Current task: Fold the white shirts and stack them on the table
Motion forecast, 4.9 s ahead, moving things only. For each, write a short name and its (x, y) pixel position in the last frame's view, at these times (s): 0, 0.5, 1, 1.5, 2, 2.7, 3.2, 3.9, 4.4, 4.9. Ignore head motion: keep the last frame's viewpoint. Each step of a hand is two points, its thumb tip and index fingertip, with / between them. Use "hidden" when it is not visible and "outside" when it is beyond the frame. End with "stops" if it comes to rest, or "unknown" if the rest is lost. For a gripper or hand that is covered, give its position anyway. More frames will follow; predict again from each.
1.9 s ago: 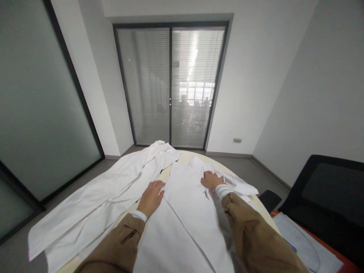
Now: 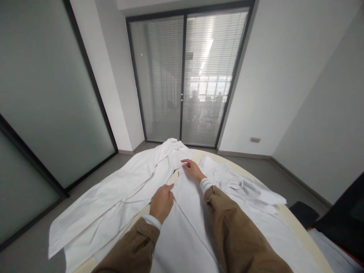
white button-up shirt: (196, 220) (195, 220) (195, 220) (200, 225) (211, 242) (214, 244) (214, 243) (217, 243) (213, 238) (213, 240)
left hand: (169, 192)/(174, 185) (169, 188)/(170, 187) (168, 189)/(169, 186) (170, 195)/(169, 183) (171, 195)/(169, 184) (167, 196)/(174, 191) (168, 196)/(174, 193) (180, 201)/(182, 190) (184, 207)/(186, 196) (183, 206)/(185, 195)
right hand: (184, 165)/(181, 162) (185, 160)/(183, 158) (183, 164)/(180, 159) (202, 183)/(204, 180) (278, 265)/(277, 258) (294, 260)/(289, 256) (275, 248)/(277, 244) (276, 239)/(280, 234) (232, 196)/(223, 188) (284, 164)/(279, 161)

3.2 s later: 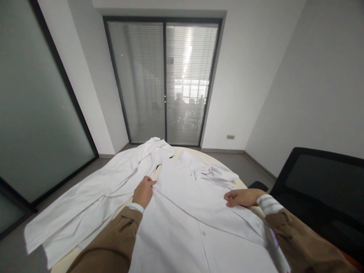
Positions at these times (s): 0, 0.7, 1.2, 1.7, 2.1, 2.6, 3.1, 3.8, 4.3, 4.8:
left hand: (151, 185)/(156, 182) (161, 188)/(162, 179) (164, 192)/(166, 184) (163, 192)/(166, 183) (164, 191)/(166, 182) (163, 190)/(166, 182) (183, 215)/(189, 198) (181, 217)/(175, 216) (174, 218)/(173, 193) (164, 211)/(166, 196)
right hand: (226, 206)/(229, 205) (228, 201)/(232, 198) (203, 178)/(197, 174) (233, 148)/(232, 147) (234, 143)/(226, 146) (206, 161)/(203, 161) (219, 171)/(216, 168) (218, 172)/(219, 167) (218, 173)/(220, 172) (219, 173)/(219, 168)

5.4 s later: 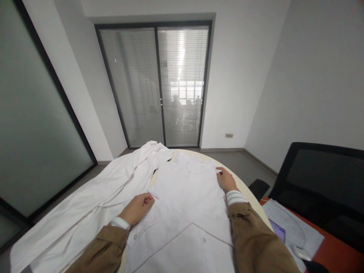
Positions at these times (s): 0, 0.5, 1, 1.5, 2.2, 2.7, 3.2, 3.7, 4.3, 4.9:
left hand: (153, 201)/(153, 205) (156, 201)/(154, 202) (154, 202)/(156, 199) (152, 203)/(154, 200) (148, 209)/(151, 205) (149, 212)/(153, 204) (151, 211)/(143, 216) (152, 209)/(147, 215) (150, 197)/(149, 199) (149, 188)/(150, 192)
right hand: (218, 174)/(216, 169) (224, 184)/(225, 185) (220, 176)/(220, 177) (224, 176)/(224, 175) (198, 181)/(201, 173) (221, 177)/(225, 181) (224, 177)/(226, 180) (226, 181)/(231, 187) (229, 176)/(233, 181) (229, 178)/(231, 180)

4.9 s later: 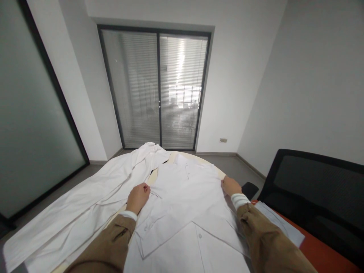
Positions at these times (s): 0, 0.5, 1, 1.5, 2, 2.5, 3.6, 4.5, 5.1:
white button-up shirt: (187, 215) (187, 214) (188, 215) (190, 217) (197, 217) (199, 219) (203, 221) stops
left hand: (148, 187)/(148, 191) (153, 189)/(149, 187) (152, 200)/(150, 192) (163, 195)/(157, 180) (178, 202)/(174, 186) (172, 223)/(185, 225) (200, 236)/(205, 238) outside/(209, 258) outside/(212, 260)
right hand: (223, 180)/(225, 181) (199, 182)/(205, 176) (176, 192)/(186, 178) (164, 205)/(166, 188) (173, 183)/(172, 182) (178, 187)/(177, 180) (184, 183)/(185, 178) (184, 182)/(187, 178) (190, 183)/(193, 177)

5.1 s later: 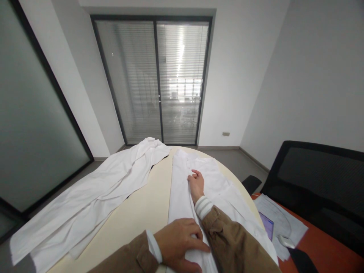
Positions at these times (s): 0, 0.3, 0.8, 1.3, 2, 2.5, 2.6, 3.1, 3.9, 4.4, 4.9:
white button-up shirt: (202, 215) (201, 214) (202, 214) (200, 213) (197, 209) (199, 211) (200, 212) (197, 214) (185, 212) (183, 213) (176, 210)
left hand: outside/(210, 254) (203, 267)/(207, 271) outside/(212, 271) outside outside/(208, 269) (195, 252)/(203, 222) (193, 254)/(200, 220) (178, 224)/(185, 200) (174, 238)/(181, 204) (173, 244)/(181, 206) (171, 244)/(180, 208)
right hand: (189, 177)/(192, 171) (189, 177)/(192, 171) (190, 183)/(188, 173) (187, 178)/(185, 172) (181, 172)/(179, 167) (184, 180)/(180, 173) (193, 173)/(191, 169) (219, 178)/(223, 182) (209, 179)/(213, 181) (205, 174)/(206, 171) (185, 177)/(185, 176)

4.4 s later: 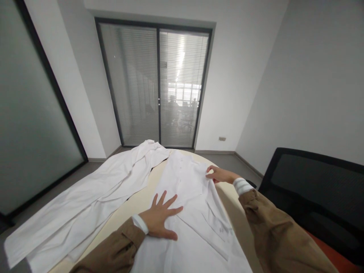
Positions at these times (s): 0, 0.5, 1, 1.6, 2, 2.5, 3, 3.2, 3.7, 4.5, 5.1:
white button-up shirt: (184, 215) (178, 212) (177, 211) (176, 210) (175, 210) (175, 209) (175, 209) (175, 209) (173, 209) (180, 214) (181, 213)
left hand: (176, 245)/(183, 208) (174, 245)/(182, 210) (174, 244)/(183, 207) (176, 257)/(177, 254) (171, 261)/(174, 257) outside/(176, 272) outside outside outside (187, 232)/(194, 233) (185, 230)/(193, 211)
right hand: (205, 177)/(206, 174) (186, 179)/(185, 179) (183, 179)/(182, 180) (183, 178)/(181, 179) (182, 179)/(180, 177) (183, 176)/(181, 175) (181, 177)/(179, 177) (181, 174)/(180, 174) (180, 178)/(178, 175) (179, 201)/(178, 185) (214, 173)/(210, 168)

